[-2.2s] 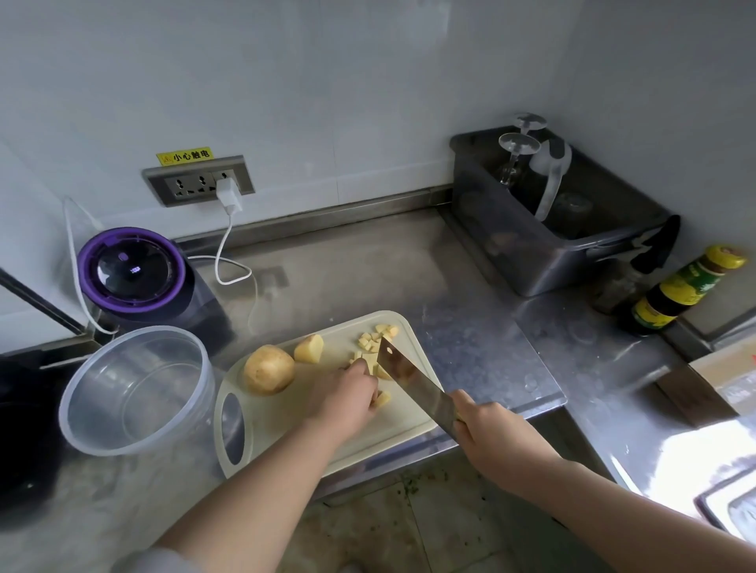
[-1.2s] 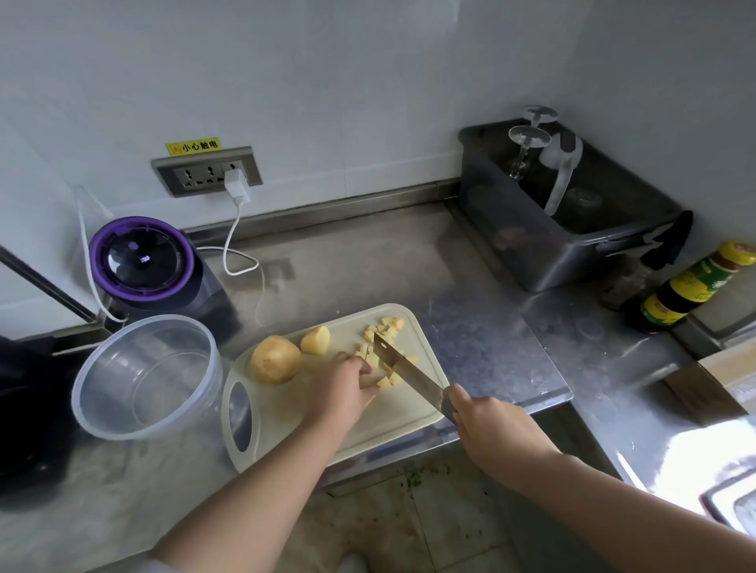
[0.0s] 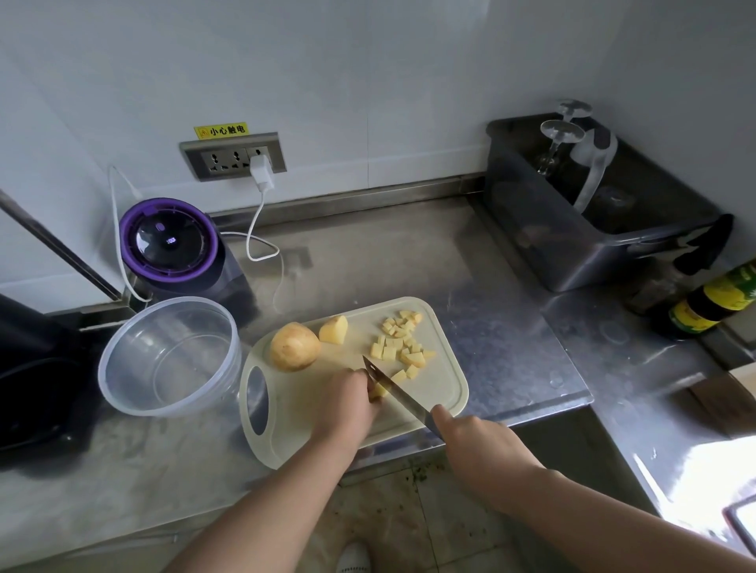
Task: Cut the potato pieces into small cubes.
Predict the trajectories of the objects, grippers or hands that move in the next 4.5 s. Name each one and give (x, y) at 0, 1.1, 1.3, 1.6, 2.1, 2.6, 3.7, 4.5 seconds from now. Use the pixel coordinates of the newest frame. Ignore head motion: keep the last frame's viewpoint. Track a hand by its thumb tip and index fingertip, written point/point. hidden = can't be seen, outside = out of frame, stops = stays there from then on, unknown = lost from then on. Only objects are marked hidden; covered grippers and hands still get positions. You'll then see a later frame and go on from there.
kitchen knife with black handle: (417, 410) (418, 415) (434, 385) (444, 400) (422, 367) (433, 352) (417, 354) (423, 345)
peeled potato chunk: (334, 331) (334, 331) (334, 331) (334, 331) (341, 326) (307, 324) (327, 396) (352, 387)
bunch of potato strips: (377, 390) (372, 391) (381, 377) (388, 371) hidden hidden hidden hidden
pile of small potato cubes: (400, 340) (400, 340) (400, 340) (400, 340) (396, 330) (393, 338) (392, 337) (389, 330)
left hand: (377, 385)/(368, 378) (373, 392)/(365, 387) (385, 378)/(375, 379) (366, 358)/(368, 350) (348, 331)/(341, 311) (311, 332)/(305, 308) (336, 398)/(336, 374) (366, 395)/(354, 350)
right hand: (465, 439)/(435, 417) (465, 439)/(437, 419) (475, 409)/(457, 397) (492, 402)/(465, 396) (447, 362)/(432, 354) (449, 354)/(429, 342) (431, 353)/(419, 350) (448, 350)/(446, 362)

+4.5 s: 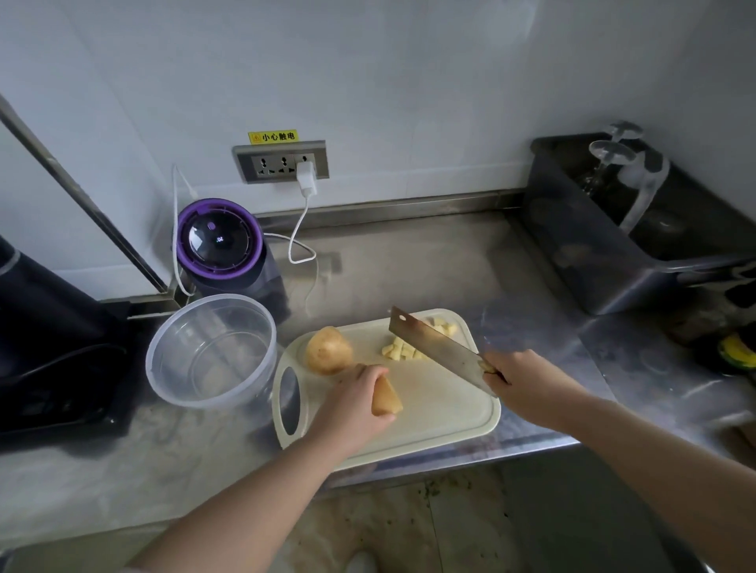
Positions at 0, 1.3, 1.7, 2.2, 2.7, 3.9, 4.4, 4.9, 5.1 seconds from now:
kitchen knife with black handle: (459, 359) (434, 404) (430, 404) (422, 403) (427, 407) (428, 410) (424, 416) (434, 411) (430, 414)
left hand: (399, 405)/(388, 358) (391, 386)/(386, 381) (391, 387)/(386, 383) (393, 390)/(387, 383) (393, 388)/(388, 388) (387, 390)/(383, 385) stops
right hand: (485, 367)/(483, 379) (474, 434)/(447, 394) (480, 441)/(446, 400) (479, 445)/(443, 407) (472, 447)/(439, 406) (476, 452)/(443, 411) (463, 457)/(437, 419) (478, 447)/(451, 417) (470, 454)/(446, 418)

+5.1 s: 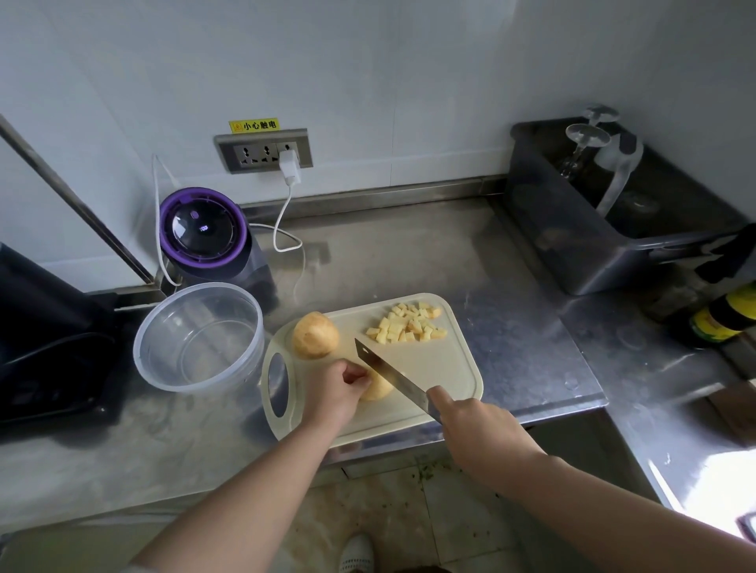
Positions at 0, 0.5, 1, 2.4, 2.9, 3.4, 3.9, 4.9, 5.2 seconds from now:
kitchen knife with black handle: (413, 391) (405, 397) (425, 379) (429, 375) (444, 385) (455, 382) (459, 386) (491, 378) (518, 382)
flat potato slice: hidden hidden hidden hidden hidden (450, 368) (456, 371) (465, 368) (468, 371)
left hand: (373, 375)/(370, 371) (367, 374)/(368, 372) (369, 375)/(366, 370) (372, 362)/(369, 359) (439, 366)/(443, 372) (425, 364)/(434, 360) (401, 369)/(413, 348) (420, 342)/(426, 333) (418, 355)/(424, 347)
right hand: (452, 427)/(428, 394) (448, 432)/(421, 400) (444, 392)/(434, 378) (454, 383)/(438, 372) (500, 406)/(460, 385) (546, 432)/(493, 408) (538, 416)/(491, 397) (542, 373)/(500, 367) (551, 373)/(516, 370)

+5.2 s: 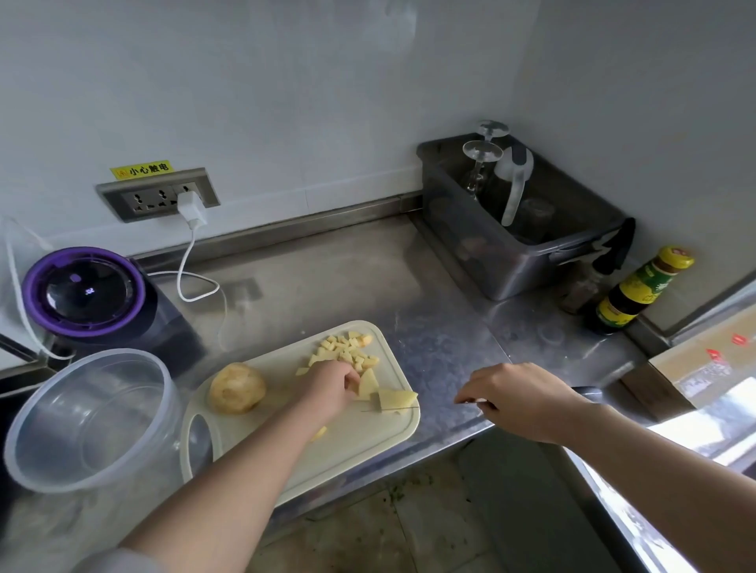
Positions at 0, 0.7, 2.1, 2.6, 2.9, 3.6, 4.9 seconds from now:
kitchen knife with black handle: (446, 403) (360, 405) (345, 436) (352, 429) (343, 434) (354, 428) (380, 409)
peeled potato chunk: (319, 432) (308, 429) stops
left hand: (352, 389)/(359, 379) (295, 424)/(287, 414) (301, 422)/(300, 423) (303, 423)/(301, 422) (303, 421)/(299, 419) (300, 424)/(299, 419) (289, 400)/(290, 390)
right hand: (475, 389)/(444, 391) (385, 410)/(372, 395) (390, 462)/(362, 437) (400, 456)/(374, 436) (394, 464)/(365, 440) (390, 458)/(370, 433) (420, 430)/(396, 408)

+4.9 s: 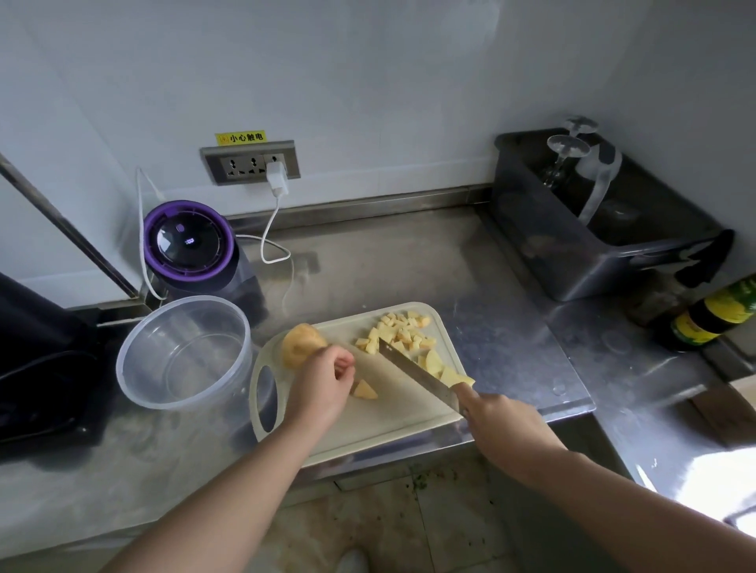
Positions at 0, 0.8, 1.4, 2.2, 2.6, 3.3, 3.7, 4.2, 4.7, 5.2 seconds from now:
kitchen knife with black handle: (437, 386) (464, 398) (460, 385) (399, 404) (392, 405) (422, 400) (458, 396) (436, 393) (394, 403) (391, 408)
left hand: (353, 364)/(354, 355) (428, 369)/(433, 368) (360, 336)/(380, 332) (358, 382)/(354, 380) (358, 384)/(354, 380) (350, 376)/(350, 371) (397, 367)/(422, 372) (336, 361)/(354, 354) (358, 390)/(354, 393) (356, 387)/(354, 384)
right hand: (476, 412)/(453, 387) (554, 448)/(504, 416) (511, 392)/(464, 372) (444, 434)/(418, 406) (446, 442)/(417, 421) (478, 434)/(437, 392) (510, 411)/(464, 376) (477, 413)/(445, 382) (434, 427)/(409, 400) (441, 438)/(410, 409)

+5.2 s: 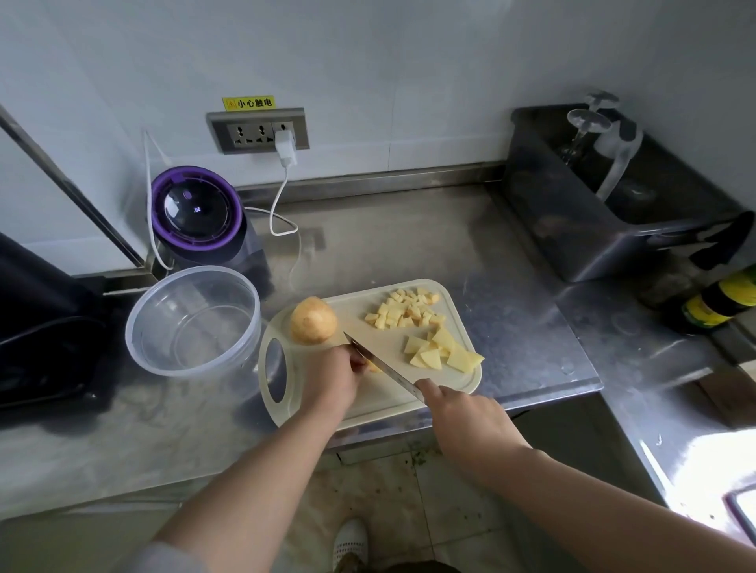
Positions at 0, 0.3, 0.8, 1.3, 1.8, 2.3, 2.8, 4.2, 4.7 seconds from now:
kitchen knife with black handle: (402, 380) (400, 381) (403, 389) (425, 376) (423, 377) (417, 380) (417, 379) (429, 364) (456, 349)
peeled potato chunk: (372, 366) (372, 367) (366, 369) (371, 367) (377, 363) (381, 364) (382, 364) (382, 357) (386, 329)
left hand: (365, 361)/(362, 358) (362, 361)/(361, 356) (361, 359)/(358, 354) (369, 359)/(367, 357) (373, 360)/(366, 361) (373, 359)/(372, 374) (377, 360)/(376, 361) (379, 365)/(379, 361) (379, 331)/(377, 322)
right hand: (452, 411)/(421, 383) (447, 416)/(418, 382) (438, 422)/(418, 393) (454, 404)/(440, 384) (463, 407)/(442, 387) (455, 418)/(432, 393) (450, 422)/(428, 387) (467, 399)/(446, 365) (492, 380)/(469, 342)

